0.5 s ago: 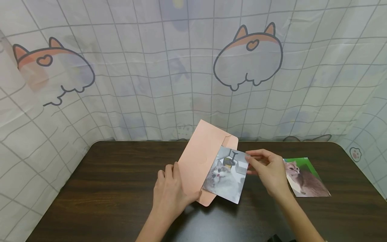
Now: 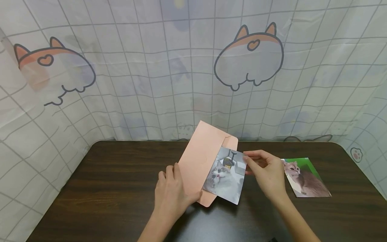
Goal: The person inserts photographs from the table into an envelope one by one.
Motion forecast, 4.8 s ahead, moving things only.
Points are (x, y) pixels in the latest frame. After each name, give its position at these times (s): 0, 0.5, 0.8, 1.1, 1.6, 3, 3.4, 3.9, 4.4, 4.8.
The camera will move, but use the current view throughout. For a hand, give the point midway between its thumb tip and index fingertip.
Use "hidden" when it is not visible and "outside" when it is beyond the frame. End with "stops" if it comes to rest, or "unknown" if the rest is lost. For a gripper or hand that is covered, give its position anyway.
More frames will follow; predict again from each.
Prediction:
pink envelope: (203, 161) (202, 159) (202, 159) (204, 158) (206, 158) (211, 158) (213, 160) (215, 160) (216, 161) (218, 162)
left hand: (187, 175) (188, 174) (188, 174) (191, 172) (194, 174) stops
right hand: (241, 154) (242, 154) (242, 154) (245, 152) (251, 151) (249, 151) (247, 153) stops

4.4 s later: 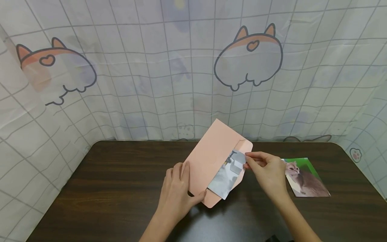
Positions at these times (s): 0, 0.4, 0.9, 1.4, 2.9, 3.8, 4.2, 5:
pink envelope: (216, 161) (218, 162) (221, 163) (223, 163) (221, 157) (222, 158) (224, 161) (229, 172)
left hand: (195, 174) (196, 175) (198, 175) (199, 176) (199, 173) (200, 174) (200, 175) (204, 182)
right hand: (243, 154) (244, 154) (244, 153) (245, 153) (233, 161) (231, 161) (235, 157) (259, 144)

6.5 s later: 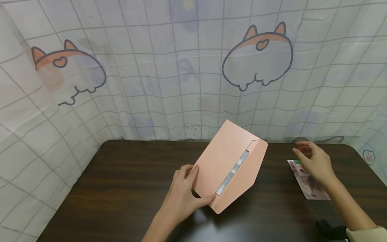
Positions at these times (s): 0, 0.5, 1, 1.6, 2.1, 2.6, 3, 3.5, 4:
right hand: (290, 145) (296, 148) (307, 151) (314, 156) unknown

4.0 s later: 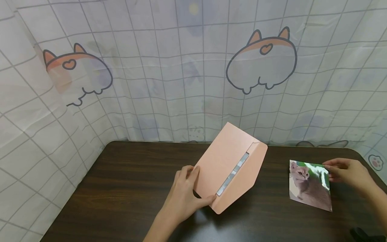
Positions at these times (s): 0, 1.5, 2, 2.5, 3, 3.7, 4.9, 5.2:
pink envelope: (229, 167) (224, 164) (220, 162) stops
gray and white cat photo: (232, 174) (227, 171) (224, 170) (220, 168) (220, 168) (221, 169) (222, 174) (220, 175)
cat photo with green background: (310, 185) (291, 177) (285, 176) (278, 178) (271, 182) (254, 187) (243, 190) (240, 189)
left hand: (206, 179) (202, 176) (199, 175) (196, 173) (195, 173) (196, 174) stops
right hand: (320, 164) (306, 158) (298, 158) (293, 157) (285, 157) (268, 160) (256, 163) (255, 163)

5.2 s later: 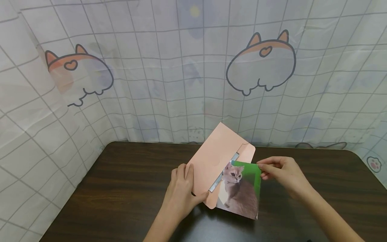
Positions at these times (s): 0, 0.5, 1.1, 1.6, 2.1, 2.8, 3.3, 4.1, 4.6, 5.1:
pink envelope: (219, 162) (219, 162) (219, 162) (220, 162) (220, 162) (221, 162) (223, 164) (227, 163) (224, 159) (223, 158)
cat photo with green background: (239, 189) (236, 183) (238, 177) (236, 173) (233, 173) (232, 172) (232, 172) (234, 170) (233, 166) (232, 166)
right hand: (255, 164) (256, 163) (257, 159) (254, 159) (251, 157) (248, 156) (245, 154) (247, 152) (240, 159) (232, 166)

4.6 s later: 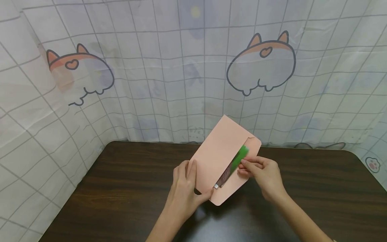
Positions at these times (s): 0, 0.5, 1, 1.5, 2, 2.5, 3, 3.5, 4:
pink envelope: (224, 159) (223, 158) (225, 158) (226, 159) (227, 165) (229, 171) (227, 182) (223, 191) (221, 194)
cat photo with green background: (233, 166) (232, 166) (233, 164) (234, 164) (234, 171) (235, 174) (234, 184) (232, 190) (230, 193)
left hand: (202, 173) (203, 173) (205, 173) (206, 174) (208, 177) (209, 181) (212, 192) (211, 202) (208, 205)
right hand: (240, 159) (232, 166) (231, 164) (232, 164) (233, 168) (234, 172) (232, 180) (231, 187) (230, 189)

